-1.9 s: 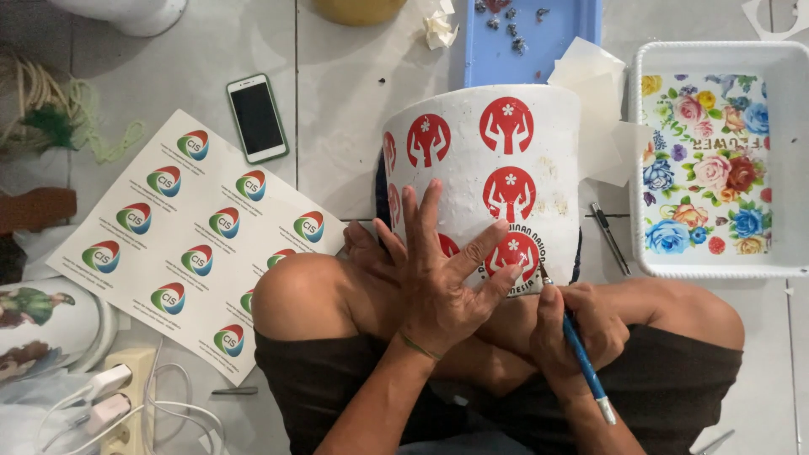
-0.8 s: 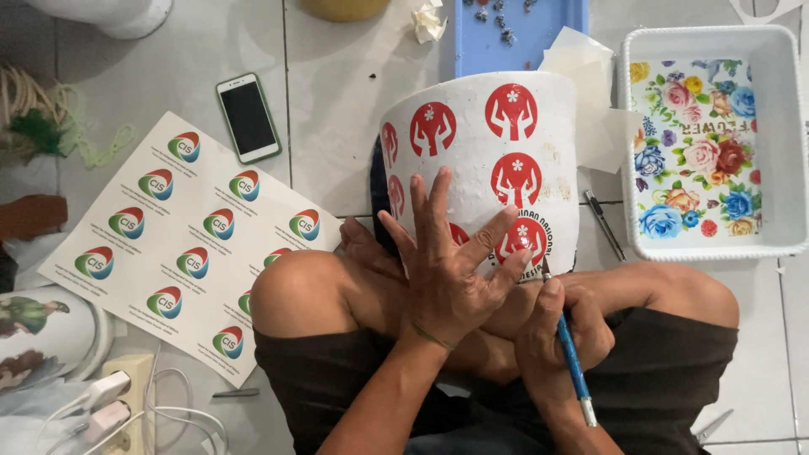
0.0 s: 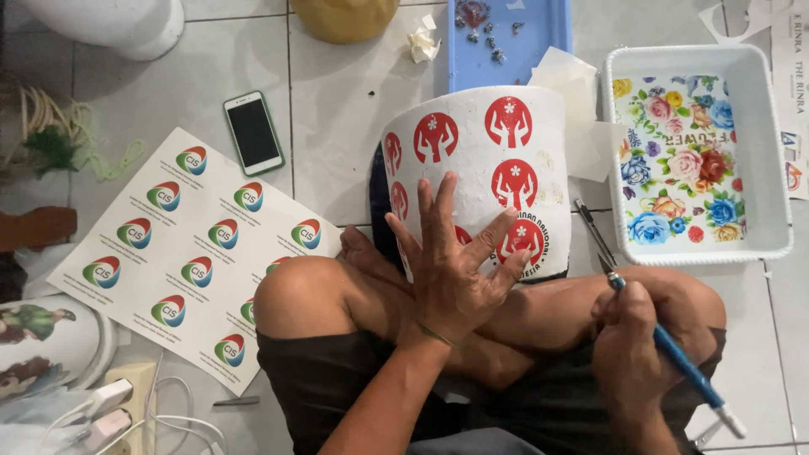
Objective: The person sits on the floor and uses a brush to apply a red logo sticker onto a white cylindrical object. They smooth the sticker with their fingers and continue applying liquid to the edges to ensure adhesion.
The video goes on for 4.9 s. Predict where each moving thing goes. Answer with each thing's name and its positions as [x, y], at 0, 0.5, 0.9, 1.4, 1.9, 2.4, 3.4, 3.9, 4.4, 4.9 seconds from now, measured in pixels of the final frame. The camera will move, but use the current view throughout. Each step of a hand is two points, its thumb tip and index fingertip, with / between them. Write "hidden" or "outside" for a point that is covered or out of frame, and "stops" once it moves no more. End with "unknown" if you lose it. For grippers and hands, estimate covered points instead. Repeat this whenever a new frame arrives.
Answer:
blue-handled craft knife: [670, 350] [619, 298] [614, 293] [613, 284] [611, 285] [613, 284] [621, 268] [622, 263] [621, 250] [620, 248]
left hand: [524, 254]/[515, 217] [506, 246]/[509, 215] [537, 290]/[514, 213] [522, 277]/[516, 214] stops
right hand: [628, 282]/[608, 292] [553, 275]/[554, 286] [553, 277]/[552, 281] [551, 270]/[551, 281] [550, 272]/[547, 275] [546, 273]/[552, 276] [555, 262]/[553, 271] [557, 258]/[556, 269] [555, 251]/[554, 263] [558, 249]/[555, 261]

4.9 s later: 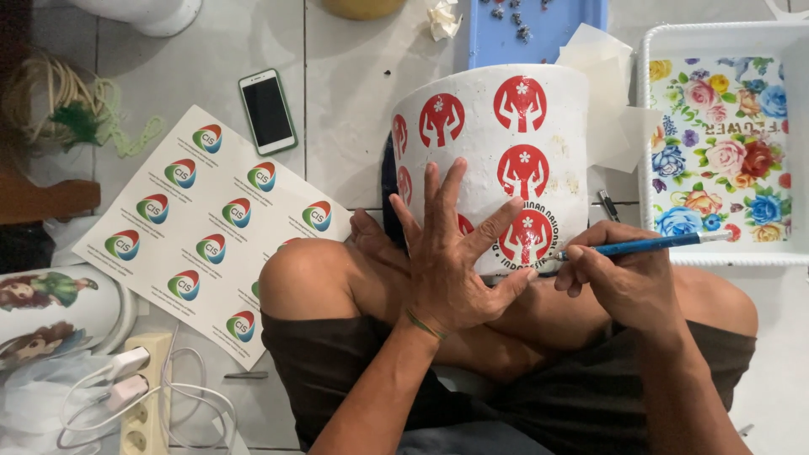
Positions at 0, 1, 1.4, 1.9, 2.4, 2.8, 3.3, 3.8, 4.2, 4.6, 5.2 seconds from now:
blue-handled craft knife: [637, 246] [636, 231] [637, 222] [631, 205] [630, 198] [627, 191] [626, 187] [691, 270] [671, 300] [637, 335] [610, 308]
left hand: [529, 272]/[522, 203] [529, 273]/[520, 203] [528, 272]/[520, 203] [527, 274]/[520, 203] [528, 273]/[519, 203] [529, 272]/[519, 202] [530, 273]/[520, 202] [533, 275]/[523, 204] [530, 282]/[527, 203] [522, 295]/[509, 179] [526, 271]/[538, 172]
right hand: [569, 244]/[566, 257] [569, 241]/[568, 255] [569, 239]/[568, 253] [575, 235]/[564, 244] [575, 231]/[562, 239] [577, 227]/[563, 233] [578, 222]/[564, 228] [632, 263]/[622, 254] [604, 277]/[602, 273] [586, 263]/[593, 277] [594, 246]/[594, 254]

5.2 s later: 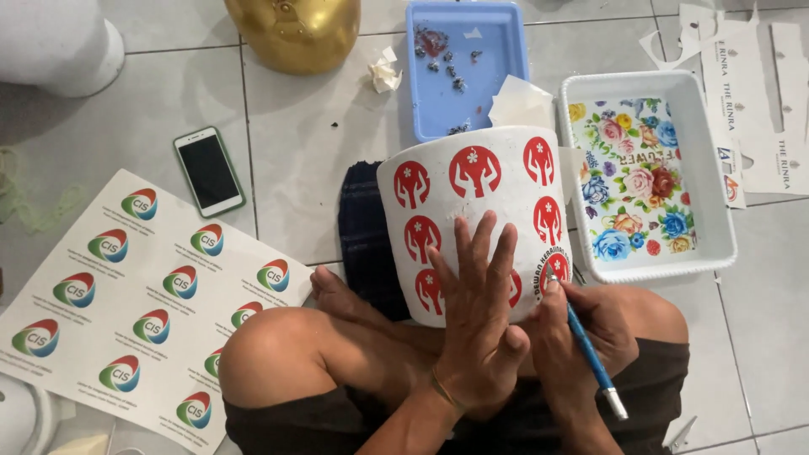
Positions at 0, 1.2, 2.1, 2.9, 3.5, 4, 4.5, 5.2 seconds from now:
blue-handled craft knife: [583, 340] [579, 340] [567, 348] [562, 360] [557, 369] [560, 373] [560, 374] [550, 376]
left hand: [520, 335]/[509, 228] [528, 338]/[521, 230] [527, 335]/[521, 229] [524, 342]/[517, 230] [516, 346]/[503, 235] [517, 346]/[505, 237] [514, 347]/[501, 240] [511, 335]/[494, 245]
right hand: [560, 282]/[561, 290] [560, 282]/[561, 295] [548, 291]/[555, 302] [541, 306]/[553, 310] [531, 317]/[546, 315] [530, 325]/[549, 318] [531, 327]/[548, 325] [518, 332]/[530, 323]

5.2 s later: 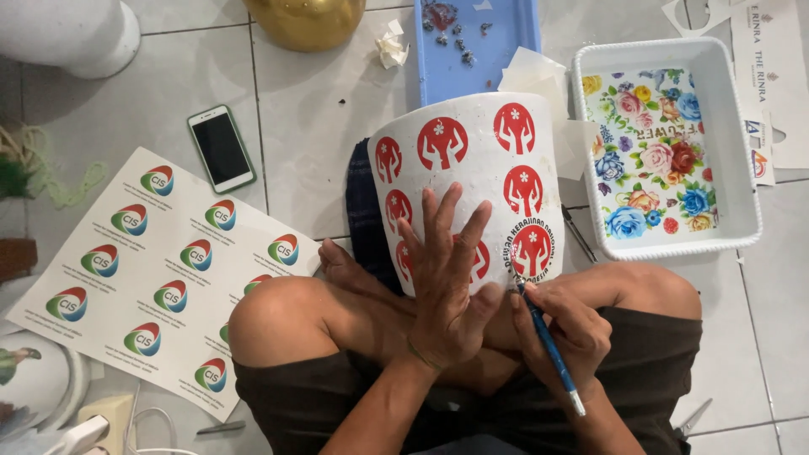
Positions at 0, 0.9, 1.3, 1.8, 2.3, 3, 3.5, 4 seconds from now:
blue-handled craft knife: [547, 341] [555, 338] [557, 338] [563, 335] [569, 333] [587, 325] [598, 316] [609, 306]
left hand: [502, 291]/[489, 206] [496, 271]/[514, 236] [491, 270]/[509, 234] stops
right hand: [517, 299]/[529, 290] [515, 300]/[527, 289] [513, 303]/[525, 289] [517, 299]/[526, 288] [519, 301]/[530, 288] [527, 303]/[536, 286] [534, 306]/[537, 284] [541, 303]/[543, 280]

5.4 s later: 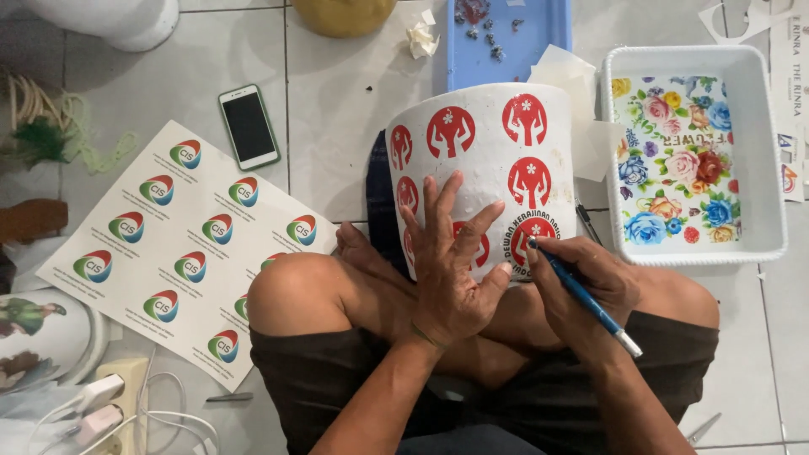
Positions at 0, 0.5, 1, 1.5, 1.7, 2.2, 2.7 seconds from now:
blue-handled craft knife: [582, 294] [574, 290] [585, 291] [587, 138] [532, 154] [519, 158] [608, 277]
white cylinder with red logos: [482, 182] [476, 182] [476, 182] [469, 186] stops
left hand: [508, 269]/[503, 206] [504, 268]/[499, 206] [508, 269]/[507, 230] [503, 267]/[466, 211] [501, 267]/[456, 210] [501, 266]/[459, 209] [500, 273]/[464, 211]
right hand: [532, 257]/[541, 247] [523, 254]/[532, 241] [533, 250]/[543, 242] [535, 186]/[539, 189] [514, 203]/[543, 210] [502, 195]/[507, 198] [545, 249]/[561, 242]

